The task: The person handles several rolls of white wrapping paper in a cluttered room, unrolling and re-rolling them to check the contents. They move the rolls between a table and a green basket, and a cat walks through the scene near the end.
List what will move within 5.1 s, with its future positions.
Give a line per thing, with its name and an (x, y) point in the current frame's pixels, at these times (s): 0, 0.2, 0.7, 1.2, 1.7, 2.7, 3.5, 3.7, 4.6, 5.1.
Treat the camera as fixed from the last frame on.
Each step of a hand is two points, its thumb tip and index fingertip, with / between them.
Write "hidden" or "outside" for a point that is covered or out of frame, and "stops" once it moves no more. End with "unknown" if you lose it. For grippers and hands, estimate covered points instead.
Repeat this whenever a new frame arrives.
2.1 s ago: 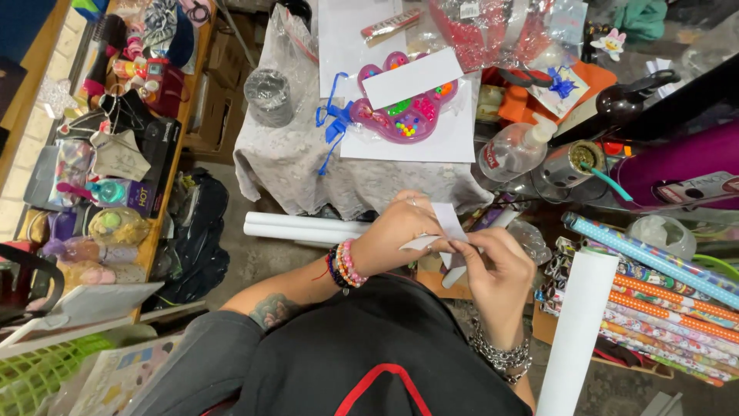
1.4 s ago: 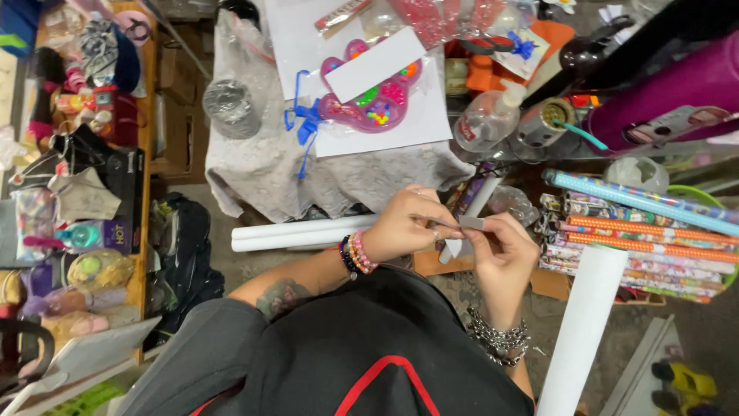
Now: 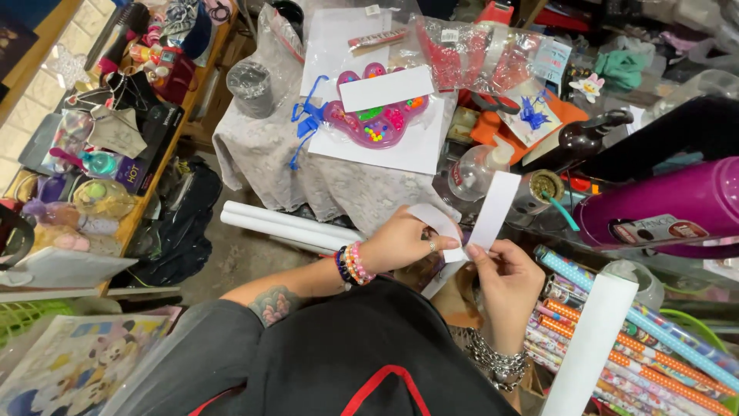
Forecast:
white paper roll with green inside: (589, 347) (593, 335) (591, 312) (542, 314) (443, 350) (475, 200) (489, 285) (452, 257) (422, 251) (404, 244)
long white paper strip: (493, 213) (558, 209) (602, 209) (535, 219) (552, 262) (430, 209) (391, 313) (388, 308) (364, 295) (351, 295)
short white paper strip: (439, 226) (425, 204) (407, 167) (431, 161) (405, 165) stops
left hand: (459, 243)/(458, 241) (435, 216)/(419, 214) (412, 158)/(420, 129) (408, 183)/(442, 156) outside (454, 265)/(457, 256) (433, 364)/(429, 334) (409, 348)/(411, 318) (369, 312)/(376, 287) (345, 318)/(349, 304)
right hand: (471, 246)/(475, 245) (523, 244)/(523, 239) (548, 258)/(551, 286) (523, 258)/(539, 248) (523, 295)/(523, 281) (425, 299)/(430, 296) (453, 331)/(452, 310) (439, 328)/(438, 283) (375, 308)/(375, 306) (368, 291)/(403, 256)

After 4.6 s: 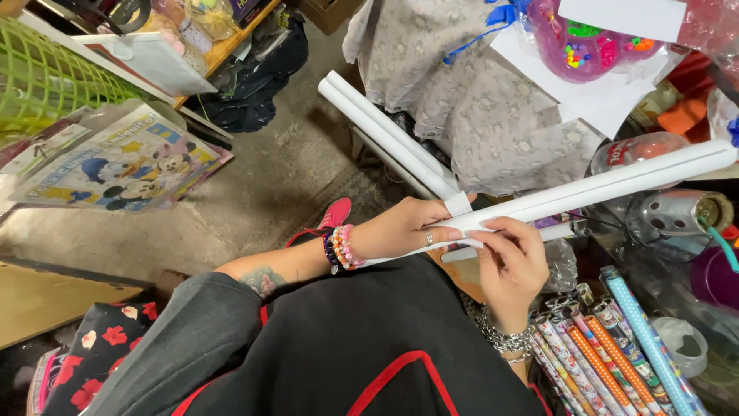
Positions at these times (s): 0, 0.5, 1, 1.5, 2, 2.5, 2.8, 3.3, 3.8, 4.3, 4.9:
white paper roll with green inside: (554, 201) (544, 185) (568, 207) (563, 160) (561, 160) (564, 173) (524, 185) (436, 113) (320, 72) (453, 53) (488, 73)
left hand: (457, 233)/(469, 215) (447, 226)/(447, 216) (457, 231)/(471, 216) (450, 203)/(475, 186) (449, 203)/(468, 177) (454, 225)/(451, 208) (435, 214)/(432, 228) (363, 185)/(371, 144) (281, 185)/(274, 143) (349, 154)/(364, 121) (365, 117)/(393, 90)
right hand: (476, 232)/(475, 230) (467, 214)/(520, 198) (476, 215)/(513, 198) (503, 223)/(487, 220) (468, 210)/(473, 219) (459, 217)/(472, 216) (440, 220)/(461, 191) (384, 174)/(390, 142) (303, 168)/(301, 134) (355, 161)/(365, 145) (406, 185)/(404, 176)

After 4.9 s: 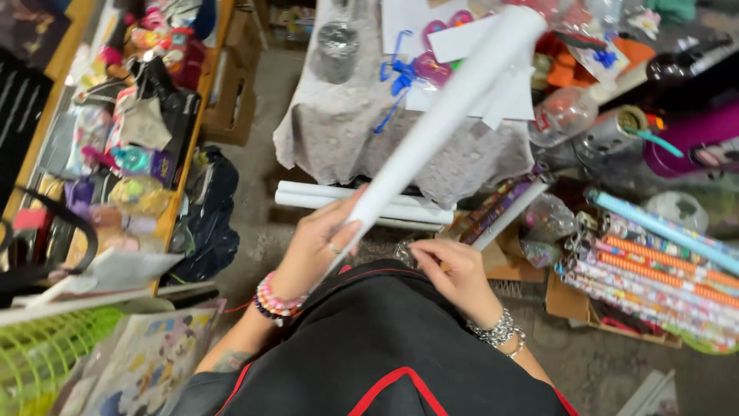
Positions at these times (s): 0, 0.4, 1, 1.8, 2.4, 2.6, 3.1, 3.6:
white paper roll with green inside: (427, 136) (392, 143) (498, 176) (393, 137) (379, 96) (375, 87) (385, 91) (384, 94)
left hand: (356, 221)/(363, 188) (347, 205)/(357, 179) (417, 236)/(428, 211) (384, 225)/(374, 196) (352, 163)/(347, 143) (351, 158)/(345, 138) (356, 165)/(354, 143) (359, 164)/(356, 143)
right hand: (420, 250)/(414, 244) outside (731, 376)/(665, 357) outside outside outside outside outside

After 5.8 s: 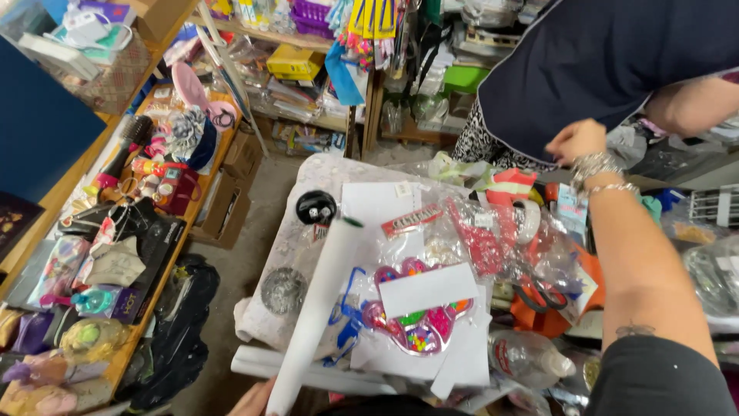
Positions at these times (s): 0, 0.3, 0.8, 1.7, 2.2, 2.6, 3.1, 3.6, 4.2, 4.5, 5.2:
white paper roll with green inside: (314, 314) (350, 311) (397, 341) outside outside outside outside outside outside outside outside
small piece of clear tape: hidden (558, 145) (564, 257) outside outside outside outside hidden hidden hidden hidden
left hand: (276, 415)/(282, 376) (287, 406)/(304, 361) outside/(338, 380) outside outside outside outside outside outside outside outside
right hand: (546, 149)/(547, 147) (557, 140)/(560, 138) (644, 221)/(632, 217) outside outside outside outside outside outside outside outside

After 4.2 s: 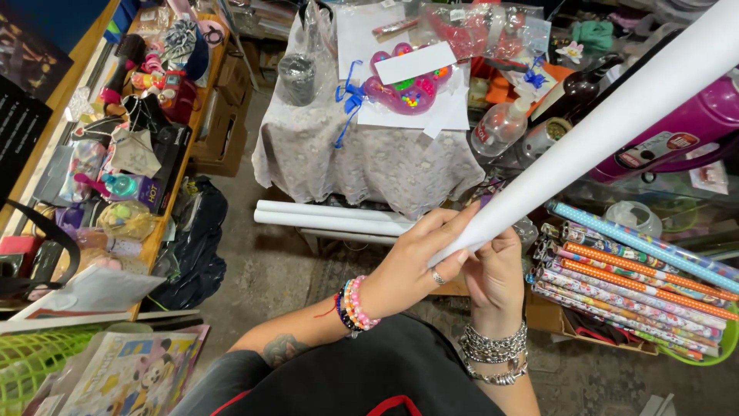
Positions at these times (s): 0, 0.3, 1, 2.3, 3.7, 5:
white paper roll with green inside: (583, 148) (603, 163) (624, 192) (633, 210) (602, 224) (603, 348)
left hand: (465, 252)/(478, 205) (474, 257)/(493, 213) (504, 266)/(523, 223) (497, 279)/(520, 237) (486, 283)/(508, 243) (450, 295)/(441, 301)
right hand: (482, 242)/(478, 215) (490, 251)/(500, 226) (507, 258)/(525, 245) (503, 263)/(513, 251) (488, 271)/(503, 265) (594, 339)/(581, 340)

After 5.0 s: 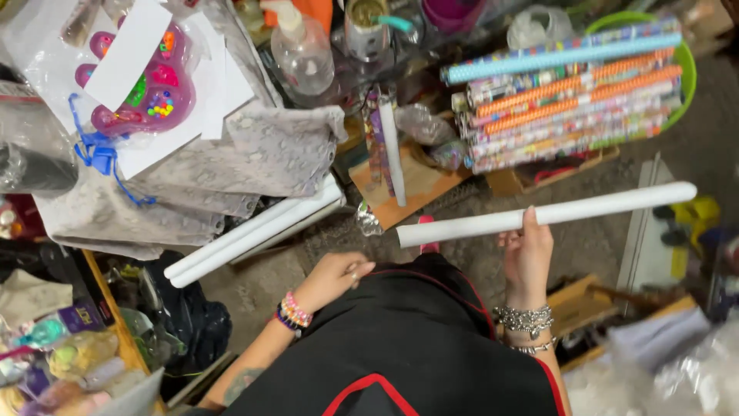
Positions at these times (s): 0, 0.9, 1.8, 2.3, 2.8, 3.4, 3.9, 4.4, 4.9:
white paper roll with green inside: (545, 215) (437, 133) (424, 185) (475, 231) (549, 196) (568, 163) (587, 149) (600, 60) (568, 66)
left hand: (372, 265)/(369, 272) (390, 275)/(394, 280) (327, 288)/(306, 265) (370, 294)/(369, 267) (440, 262)/(435, 249) (416, 211)/(420, 211) (431, 177)/(423, 177) (482, 90)/(456, 82) (456, 87)/(440, 85)
right hand: (532, 212)/(523, 217) (424, 170)/(431, 165) (383, 219)/(380, 206) (433, 248)/(428, 235) (591, 176)/(572, 164) (709, 112)/(718, 96) (736, 119)/outside (717, 50)/(735, 33) (687, 66)/(695, 42)

